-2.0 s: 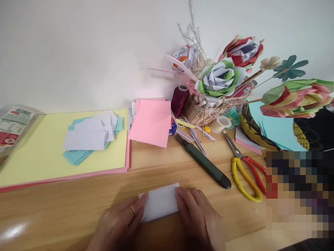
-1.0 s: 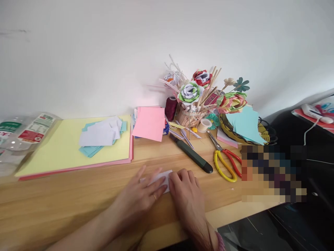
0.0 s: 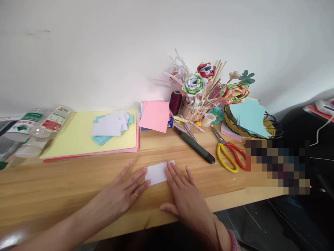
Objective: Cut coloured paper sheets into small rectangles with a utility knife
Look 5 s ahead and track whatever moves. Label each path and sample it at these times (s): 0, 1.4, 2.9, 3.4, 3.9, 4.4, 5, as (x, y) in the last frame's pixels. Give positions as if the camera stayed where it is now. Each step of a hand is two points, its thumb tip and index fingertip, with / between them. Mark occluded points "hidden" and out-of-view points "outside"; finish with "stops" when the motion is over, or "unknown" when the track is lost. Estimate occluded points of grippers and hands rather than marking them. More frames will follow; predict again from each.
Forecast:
white paper sheet: (159, 173) (160, 174) (158, 160) stops
dark green utility knife: (196, 146) (191, 145) (188, 198) (187, 200) (186, 196) (185, 192) (185, 183)
left hand: (138, 195)/(148, 182) (134, 173)/(153, 176) (156, 173)/(160, 168) (163, 162)/(166, 148) stops
right hand: (157, 205)/(164, 169) (196, 152)/(195, 142) (203, 213)/(190, 192) (201, 215)/(190, 193) (201, 213)/(189, 191) (196, 206)/(186, 185) (194, 193)/(184, 177)

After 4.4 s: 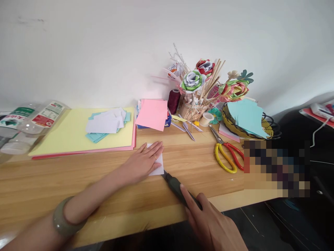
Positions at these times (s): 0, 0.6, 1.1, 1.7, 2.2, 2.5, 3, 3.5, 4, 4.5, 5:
white paper sheet: (157, 161) (157, 161) (158, 160) (158, 161) (158, 161) (155, 160) (159, 163) (107, 121) (103, 125) stops
dark green utility knife: (182, 192) (182, 184) (180, 178) (178, 170) (179, 151) (191, 136) (197, 142) stops
pink paper sheet: (152, 114) (152, 114) (152, 114) (152, 114) (152, 114) (152, 114) (152, 114) (152, 113) (153, 113) (151, 110) (162, 169)
left hand: (161, 163)/(163, 148) (160, 164)/(163, 147) (161, 164)/(161, 145) (162, 164)/(159, 145) (161, 163)/(160, 145) (155, 154)/(159, 143) (151, 154)/(149, 156) (107, 120)/(101, 110) (139, 125)/(146, 121) (136, 115)/(142, 114) (146, 181)/(155, 179)
right hand: (193, 208)/(183, 186) (192, 194)/(182, 177) (189, 190)/(180, 172) (186, 182)/(178, 164) (184, 162)/(181, 147) (195, 146)/(191, 134) (171, 129)/(164, 116) (163, 125)/(156, 118) (159, 132)/(158, 124) (160, 126)/(160, 113) (179, 174)/(168, 169)

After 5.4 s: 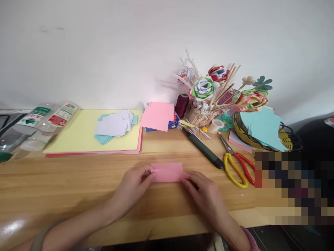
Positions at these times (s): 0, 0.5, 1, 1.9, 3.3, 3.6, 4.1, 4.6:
left hand: (155, 172)/(154, 180) (154, 171)/(154, 176) (156, 168)/(159, 171) (154, 175)/(157, 173) (156, 183)/(170, 180) (156, 181)/(170, 180) (142, 193)/(154, 186) (143, 193)/(157, 184)
right hand: (184, 177)/(181, 181) (184, 173)/(184, 177) (185, 177)/(180, 175) (185, 180)/(180, 173) (189, 176)/(183, 171) (159, 212)/(170, 180) (159, 218)/(172, 178) (153, 222)/(159, 186)

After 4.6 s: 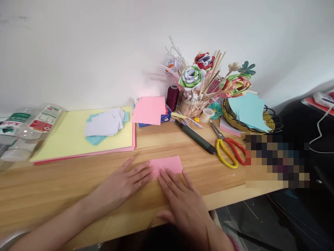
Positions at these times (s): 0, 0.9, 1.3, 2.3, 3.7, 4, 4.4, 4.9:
dark green utility knife: (197, 137) (192, 135) (193, 180) (188, 207) (186, 202) (188, 200) (186, 195) (182, 183)
pink paper sheet: (165, 167) (156, 159) (156, 162) stops
left hand: (143, 186)/(155, 177) (151, 165)/(160, 157) (151, 183)/(159, 167) (152, 179)/(157, 167) (160, 176)/(163, 157) (160, 176)/(163, 158) (160, 177)/(162, 155) (161, 176)/(160, 152)
right hand: (155, 211)/(158, 177) (198, 143)/(196, 133) (205, 192)/(195, 171) (205, 222)/(189, 202) (201, 221)/(186, 197) (205, 221)/(189, 197) (203, 214)/(188, 191) (199, 199)/(185, 181)

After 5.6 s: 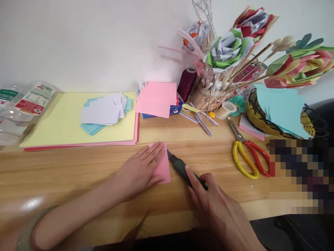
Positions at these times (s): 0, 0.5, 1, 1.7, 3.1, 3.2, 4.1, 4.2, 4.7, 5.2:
dark green utility knife: (185, 171) (187, 148) (189, 129) (200, 136) stops
pink paper sheet: (160, 163) (160, 163) (160, 165) (112, 118) stops
pink paper sheet: (156, 100) (156, 100) (156, 100) (157, 98) (167, 174) (167, 173) (171, 177) stops
left hand: (164, 177)/(167, 147) (164, 178)/(166, 148) (152, 152)/(154, 150) (99, 113)/(76, 100) (150, 169)/(148, 175) (150, 167)/(147, 175) (155, 173)/(151, 182) (156, 173)/(152, 183) (152, 171)/(147, 182) (153, 170)/(146, 183)
right hand: (201, 188)/(189, 168) (197, 164)/(191, 147) (188, 133)/(185, 115) (174, 111)/(166, 109) (187, 176)/(188, 177) (186, 175)/(187, 176) (193, 177)/(187, 181) (194, 177)/(187, 183) (192, 181)/(184, 181) (191, 184)/(183, 180)

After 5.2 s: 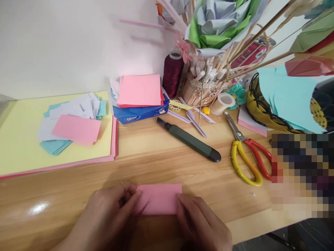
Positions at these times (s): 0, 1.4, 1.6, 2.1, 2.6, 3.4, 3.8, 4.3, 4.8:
dark green utility knife: (190, 141) (190, 141) (190, 141) (190, 141) (190, 141) (190, 141) (190, 141) (190, 141) (183, 139)
left hand: (138, 189)/(132, 204) (133, 188)/(126, 197) (133, 188)/(129, 196) (127, 199)/(149, 186) (139, 207)/(159, 198) (122, 228)/(149, 220) (115, 234)/(144, 225) (115, 238)/(142, 227) (136, 219)/(146, 200)
right hand: (183, 204)/(175, 196) (187, 203)/(175, 194) (188, 206)/(175, 193) (185, 207)/(173, 193) (185, 192)/(176, 191) (166, 245)/(167, 203) outside/(169, 203) (199, 227)/(198, 194) (192, 151)/(187, 135)

